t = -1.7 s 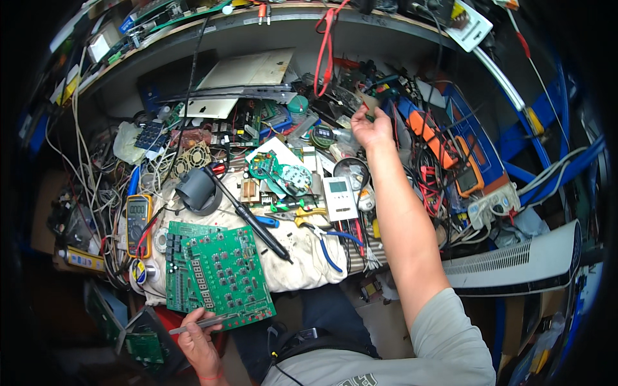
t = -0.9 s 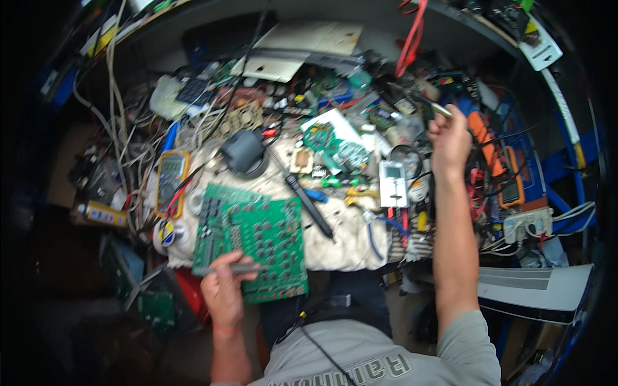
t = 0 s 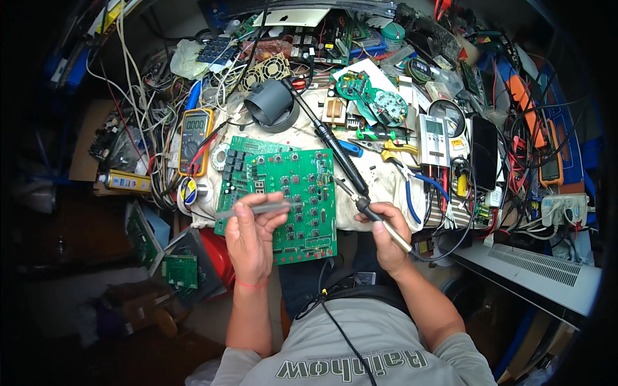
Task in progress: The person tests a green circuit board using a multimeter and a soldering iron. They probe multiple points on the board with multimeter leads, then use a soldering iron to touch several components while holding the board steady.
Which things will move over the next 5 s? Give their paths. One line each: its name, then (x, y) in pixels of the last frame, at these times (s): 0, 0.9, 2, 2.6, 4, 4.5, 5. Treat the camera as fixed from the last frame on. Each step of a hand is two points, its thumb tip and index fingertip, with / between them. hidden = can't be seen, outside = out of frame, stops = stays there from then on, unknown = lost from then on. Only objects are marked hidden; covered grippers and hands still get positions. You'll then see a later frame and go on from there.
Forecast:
soldering iron: (372, 214) (372, 213) (379, 209) (330, 246) (398, 250) (394, 251) (399, 245)
metal tweezers: (256, 209) (282, 197) (190, 223) (254, 244) (285, 188) (290, 211) hidden
green circuit board with digit display and buttons: (295, 206) (295, 206) (295, 206) (296, 205) (350, 201) (348, 203) (352, 200)
left hand: (234, 206)/(262, 194) (302, 196)/(296, 180) (200, 219)/(203, 212) (270, 241)/(271, 240) (294, 186)/(293, 179) (302, 211)/(299, 203) (325, 241)/(318, 215)
right hand: (373, 223)/(369, 205) (363, 216)/(369, 201) (365, 215)/(370, 199) (312, 277)/(313, 259) (352, 265)/(373, 261) (349, 267)/(371, 261) (353, 262)/(376, 254)

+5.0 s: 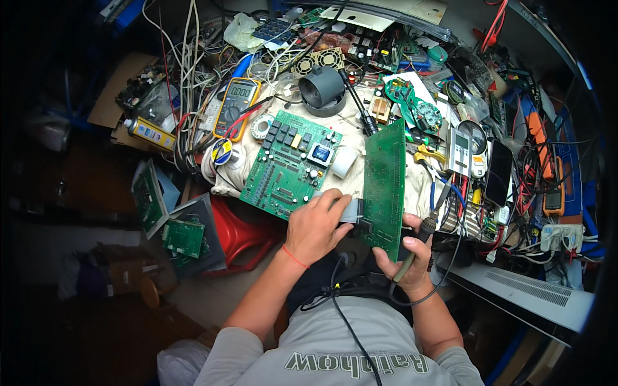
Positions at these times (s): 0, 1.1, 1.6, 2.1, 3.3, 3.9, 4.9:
soldering iron: (422, 236) (424, 234) (412, 232) (372, 214) (346, 229) (354, 230) (371, 229)
green circuit board with digit display and buttons: (384, 189) (385, 187) (377, 185) (349, 180) (341, 190) (342, 186) (349, 186)
gray ribbon cable: (350, 210) (356, 217) (347, 215) (314, 199) stops
left hand: (348, 226)/(348, 200) (358, 227)/(363, 201) (355, 230)/(357, 193) (307, 185)/(305, 173) (229, 103)/(227, 91) (223, 104)/(225, 90) (222, 100)/(225, 85)
right hand: (374, 249)/(403, 239) (382, 244)/(404, 238) (359, 256)/(392, 236) (329, 246)/(350, 221) (318, 253)/(319, 234) (318, 252)/(326, 235) (327, 254)/(349, 235)

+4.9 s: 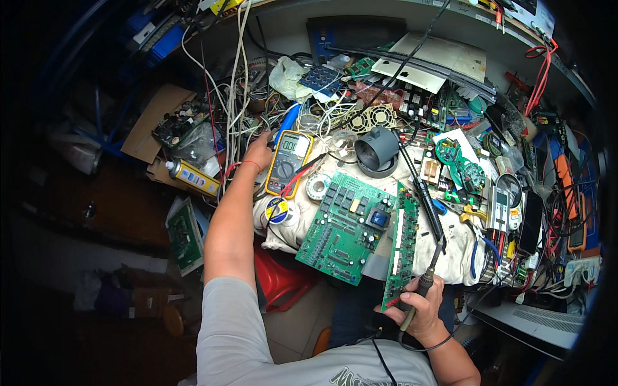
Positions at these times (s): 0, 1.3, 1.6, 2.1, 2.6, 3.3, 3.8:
soldering iron: (422, 289) (358, 284) (357, 284) (357, 283) (359, 284) stops
green circuit board with digit display and buttons: (402, 247) (383, 242) stops
right hand: (379, 310)/(404, 296) (360, 299)/(351, 292) stops

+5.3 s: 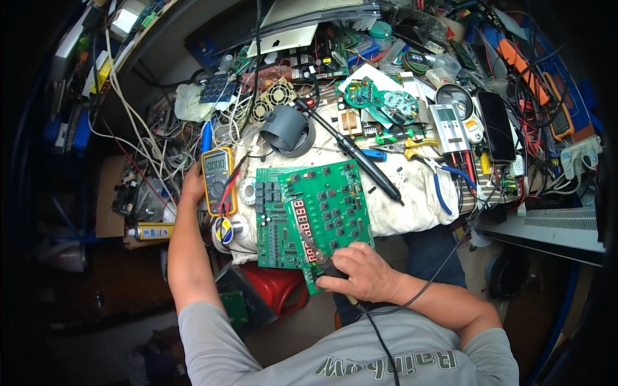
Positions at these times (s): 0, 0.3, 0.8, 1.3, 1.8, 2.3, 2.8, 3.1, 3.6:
soldering iron: (328, 268) (329, 267) (329, 267) (331, 267) (336, 263) (340, 262) (363, 176) (360, 175) (359, 174)
metal tweezers: hidden hidden hidden hidden (274, 276) (288, 273) (292, 270) stops
left hand: (209, 171)/(203, 161) (210, 171)/(203, 162) (210, 172)/(203, 161) (195, 180)/(194, 167) (287, 259)/(280, 246) (301, 258)/(291, 241) (307, 256)/(293, 237) stops
right hand: (335, 281)/(319, 281) (336, 281)/(318, 280) (335, 281)/(319, 280) (332, 288)/(321, 281) (333, 292)/(324, 278) (334, 296)/(328, 275) (365, 195)/(358, 185) (359, 197)/(355, 184) (366, 186)/(354, 182)

